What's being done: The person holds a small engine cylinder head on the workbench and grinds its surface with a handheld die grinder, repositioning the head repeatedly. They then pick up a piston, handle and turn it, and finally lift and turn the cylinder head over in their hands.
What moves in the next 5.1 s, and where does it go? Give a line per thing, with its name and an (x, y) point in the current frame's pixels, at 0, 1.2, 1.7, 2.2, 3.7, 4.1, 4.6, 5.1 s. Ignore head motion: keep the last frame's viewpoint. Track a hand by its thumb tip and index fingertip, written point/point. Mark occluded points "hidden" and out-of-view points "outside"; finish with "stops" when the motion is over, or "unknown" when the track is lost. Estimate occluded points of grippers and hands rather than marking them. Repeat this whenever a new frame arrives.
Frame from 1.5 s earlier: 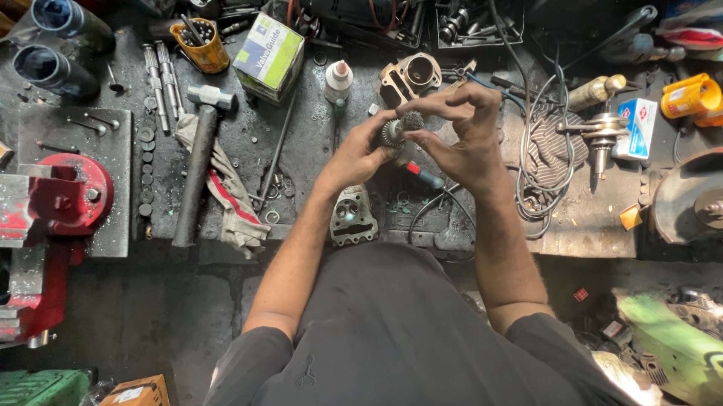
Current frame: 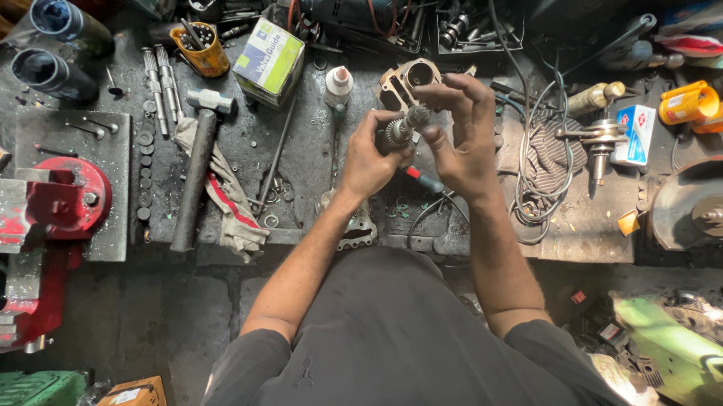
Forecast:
small metal valve seat ring: (418, 115) (418, 113) (416, 111) (416, 115) (412, 122) (410, 125) (408, 120) (446, 127)
left hand: (410, 151)/(397, 118) (407, 149)/(392, 123) (406, 152)/(393, 115) (393, 153)/(401, 115) (393, 158)/(400, 119) (396, 157)/(398, 123) (408, 155)/(391, 127) (414, 154)/(394, 121)
right hand: (421, 127)/(451, 84) (412, 124)/(459, 121) (415, 122)/(461, 117) (405, 133)/(454, 99) (406, 139)/(452, 106) (406, 136)/(450, 105) (406, 133)/(457, 113) (441, 131)/(491, 112)

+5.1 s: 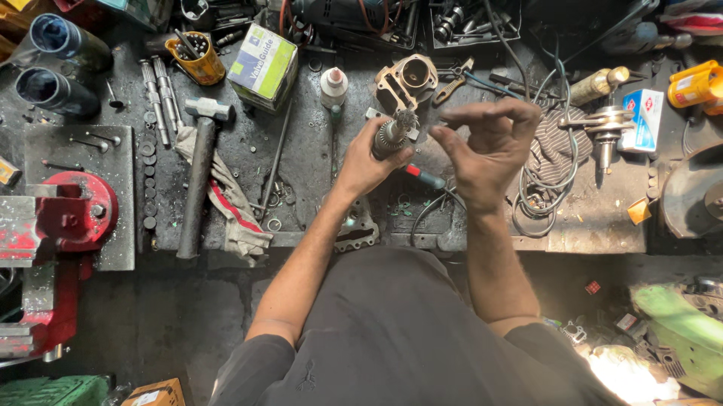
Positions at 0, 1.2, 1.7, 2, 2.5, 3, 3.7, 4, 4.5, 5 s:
small metal valve seat ring: (441, 124) (436, 162) (390, 177) (378, 188) (382, 204) (395, 231) (372, 236) (349, 229) (394, 245) (395, 201)
left hand: (412, 152)/(391, 120) (403, 132)/(395, 118) (382, 183)/(382, 177) (366, 190)/(375, 189) (370, 207)/(375, 208) (382, 231)/(391, 230) (367, 238)/(374, 235) (344, 237)/(352, 234) (392, 253)/(382, 246) (340, 231)/(315, 221)
right hand: (436, 129)/(486, 107) (441, 164)/(450, 156) (400, 176)/(402, 168) (394, 184)/(392, 175) (400, 201)/(401, 186) (419, 224)/(414, 208) (553, 99)/(541, 98) (522, 131)/(514, 135) (400, 244)/(396, 240) (399, 204)/(396, 200)

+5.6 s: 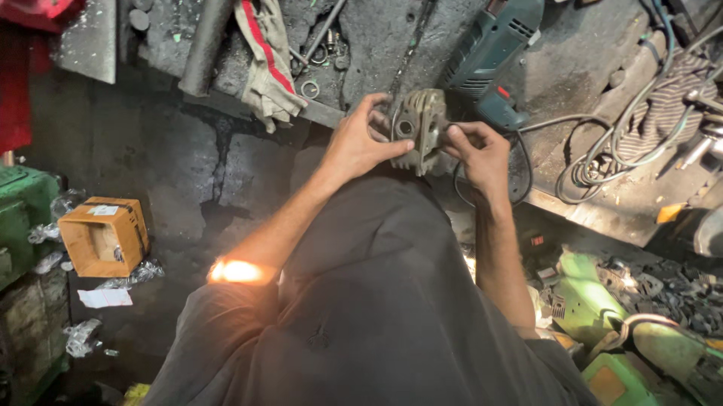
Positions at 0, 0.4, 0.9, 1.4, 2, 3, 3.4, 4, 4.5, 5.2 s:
small metal valve seat ring: (447, 129) (452, 129) (422, 114) (418, 115) (417, 112) (425, 115) (422, 117) (423, 119) (458, 103) (422, 119)
finned aluminium cylinder head: (416, 131) (418, 127) (435, 124) (431, 124) (434, 124) (430, 126) stops
left hand: (406, 145)/(386, 100) (411, 136)/(400, 88) (421, 143)/(412, 88) (414, 136)/(408, 90) (415, 123)/(408, 97) (406, 126)/(400, 86) (407, 125)/(394, 85) (405, 129)/(403, 97) (415, 126)/(406, 91) (403, 129)/(412, 87)
right hand: (452, 131)/(450, 129) (453, 129)/(450, 116) (429, 119)/(432, 110) (430, 119)/(431, 102) (432, 120)/(435, 102) (433, 126)/(434, 110) (435, 124)/(441, 109) (435, 120)/(443, 106) (462, 107)/(474, 98) (431, 119)/(438, 108)

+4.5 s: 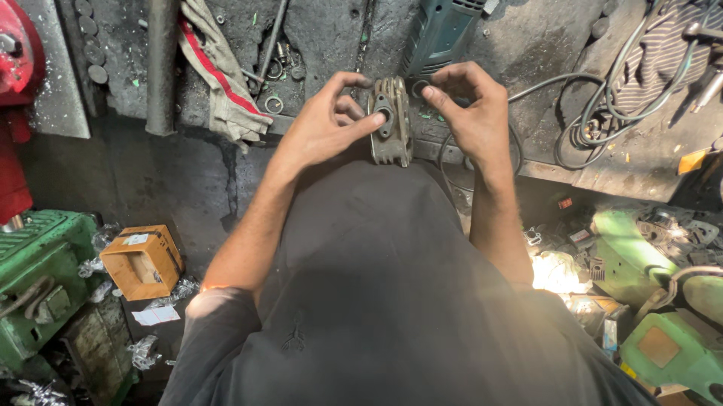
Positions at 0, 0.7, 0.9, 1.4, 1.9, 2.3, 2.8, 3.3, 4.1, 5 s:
small metal valve seat ring: (420, 89) (385, 113) (383, 114) (383, 115) (383, 113) (382, 114) (377, 113) (388, 87) (349, 87) (380, 65)
finned aluminium cylinder head: (389, 121) (388, 121) (388, 121) (389, 121) (388, 121) (387, 121) (385, 122) (370, 101) (350, 109) (350, 109)
left hand: (379, 122)/(367, 86) (370, 126)/(372, 81) (371, 121)/(372, 81) (374, 116)/(370, 80) (372, 119)/(366, 82) (358, 117)/(369, 86) (367, 125)/(368, 83) (364, 118)/(337, 65) (342, 99)/(341, 85) outside
right hand: (426, 91)/(437, 80) (395, 112)/(401, 99) (390, 115)/(395, 101) (395, 126)/(394, 104) (409, 150)/(390, 112) (408, 120)/(401, 91) (383, 121)/(392, 109) (395, 94)/(395, 82) (357, 94)/(360, 78) (393, 63)/(395, 53)

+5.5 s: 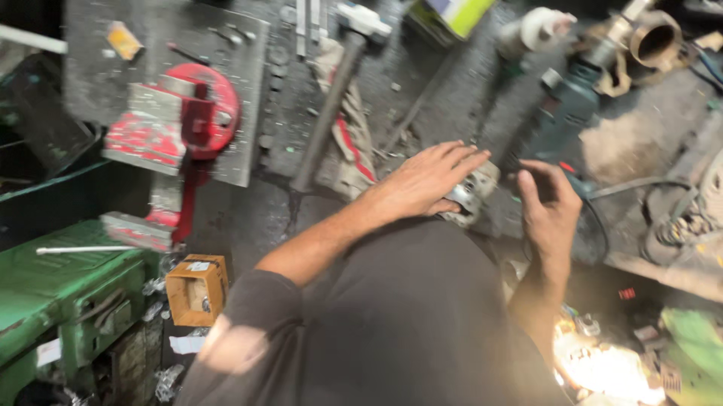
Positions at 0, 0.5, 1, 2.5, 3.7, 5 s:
small metal valve seat ring: (521, 181) (551, 204) (551, 220) hidden hidden hidden
finned aluminium cylinder head: (470, 192) (449, 180) (473, 225) (468, 186) (472, 181) (469, 191)
left hand: (453, 206)/(483, 146) (446, 238)/(489, 163) (469, 255)/(501, 180) (429, 152)/(447, 182) (461, 163)/(457, 154) (445, 201)/(435, 151)
right hand: (523, 174)/(524, 164) (554, 203)/(552, 193) (551, 218)/(550, 206) (544, 198)/(544, 177) (513, 210)/(517, 178) (482, 221)/(512, 187)

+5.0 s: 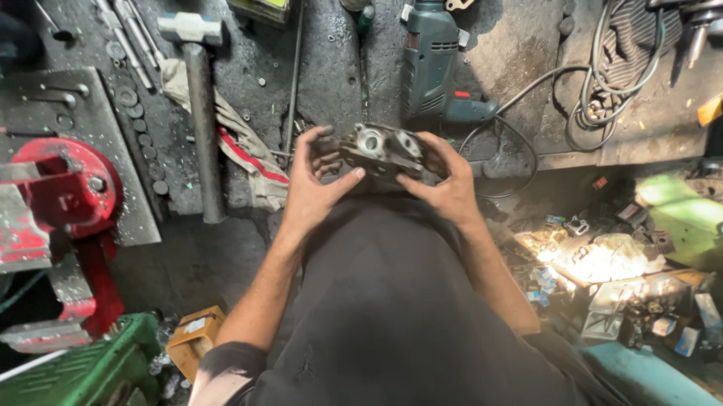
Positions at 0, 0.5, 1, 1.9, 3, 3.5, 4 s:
finned aluminium cylinder head: (382, 155) (382, 162) (379, 152) (386, 179) (143, 256) (96, 225) (76, 239)
steel vise handle rod: (40, 361) (40, 361) (40, 361) (40, 361) outside (118, 284) (77, 315)
left hand: (358, 174)/(328, 129) (339, 157)/(321, 120) (344, 157)/(319, 122) (353, 211)/(325, 193) (84, 374)/(61, 368) (106, 287)/(89, 282) (64, 334)/(14, 359)
right hand: (398, 180)/(413, 135) (413, 160)/(403, 160) (404, 152)/(401, 140) (404, 157)/(385, 146) (161, 264)/(150, 233) (109, 232)/(123, 218) (91, 248)/(100, 225)

